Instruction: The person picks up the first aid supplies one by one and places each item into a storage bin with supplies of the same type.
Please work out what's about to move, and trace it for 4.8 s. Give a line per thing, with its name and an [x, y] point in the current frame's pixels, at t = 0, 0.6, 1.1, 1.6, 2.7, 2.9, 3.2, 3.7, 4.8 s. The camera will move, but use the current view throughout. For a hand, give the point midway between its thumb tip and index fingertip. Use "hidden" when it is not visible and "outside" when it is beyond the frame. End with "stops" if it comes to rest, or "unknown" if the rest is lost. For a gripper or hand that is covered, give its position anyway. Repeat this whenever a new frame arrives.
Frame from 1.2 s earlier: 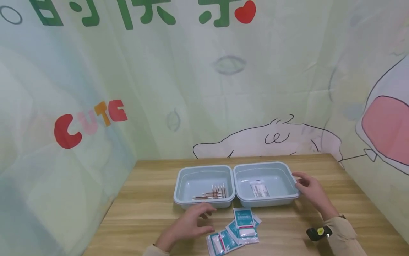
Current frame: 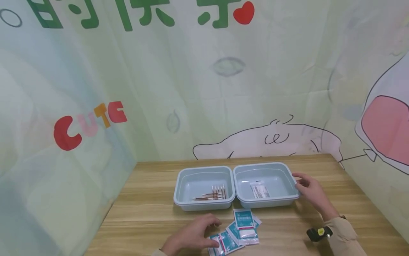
teal and white wipe packets: [226, 243] [225, 243] [226, 243] [225, 242] [230, 230] [230, 229] [232, 227] [233, 223] [235, 204]
teal and white wipe packets: [245, 224] [245, 224] [245, 224] [243, 223] [246, 217] [246, 215] [248, 214] [246, 225] [246, 225]
teal and white wipe packets: [234, 230] [234, 230] [234, 230] [230, 228] [232, 215] [231, 214] [228, 218] hidden [228, 225]
left hand: [213, 232] [214, 241] [213, 244] [211, 243] [211, 231] [212, 231] [213, 230] [214, 225] [220, 208]

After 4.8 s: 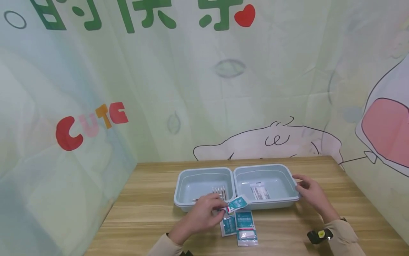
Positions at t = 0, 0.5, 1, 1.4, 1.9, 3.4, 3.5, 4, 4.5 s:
teal and white wipe packets: [236, 205] [240, 199] [243, 194] [244, 190] [247, 189] [258, 190] stops
left hand: [220, 209] [224, 203] [228, 200] [230, 196] [233, 195] [241, 191] [240, 192] [241, 197] [242, 206]

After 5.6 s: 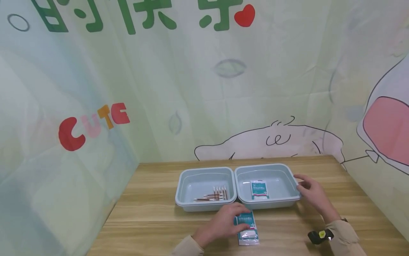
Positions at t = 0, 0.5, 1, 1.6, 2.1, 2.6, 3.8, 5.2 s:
left hand: [242, 217] [243, 220] [242, 223] [240, 227] [236, 230] [236, 230] [236, 230] [241, 223]

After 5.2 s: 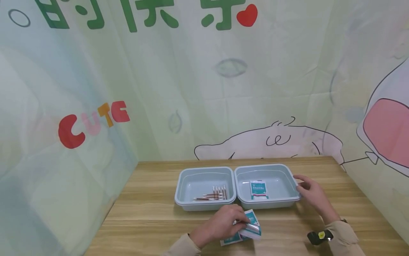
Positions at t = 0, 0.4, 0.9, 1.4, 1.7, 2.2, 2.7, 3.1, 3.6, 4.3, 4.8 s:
teal and white wipe packets: [252, 224] [254, 222] [255, 218] [255, 214] [255, 211] [255, 207] [253, 202] [253, 199] [254, 196] [254, 192] [249, 190]
left hand: [241, 223] [243, 221] [244, 216] [243, 212] [243, 209] [244, 206] [243, 202] [242, 198] [244, 196] stops

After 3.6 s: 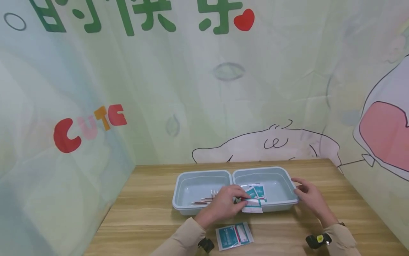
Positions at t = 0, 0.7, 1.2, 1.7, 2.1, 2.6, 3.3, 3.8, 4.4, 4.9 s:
teal and white wipe packets: [252, 200] [252, 195] [247, 193] stops
left hand: [242, 199] [243, 197] [243, 198] [242, 200] [242, 202] [242, 209] [241, 218] [239, 225] [237, 231] [235, 232]

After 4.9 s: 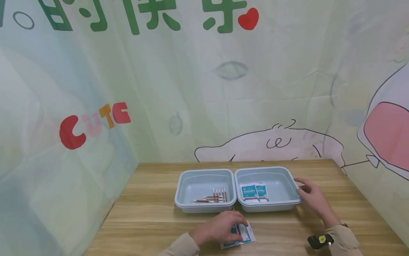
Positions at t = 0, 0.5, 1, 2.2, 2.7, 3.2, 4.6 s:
teal and white wipe packets: [238, 235] [238, 235] [240, 235] [242, 238] [241, 239] [243, 238] [248, 220]
left hand: [237, 230] [236, 234] [235, 235] [232, 238] [233, 237] [235, 235] [242, 221]

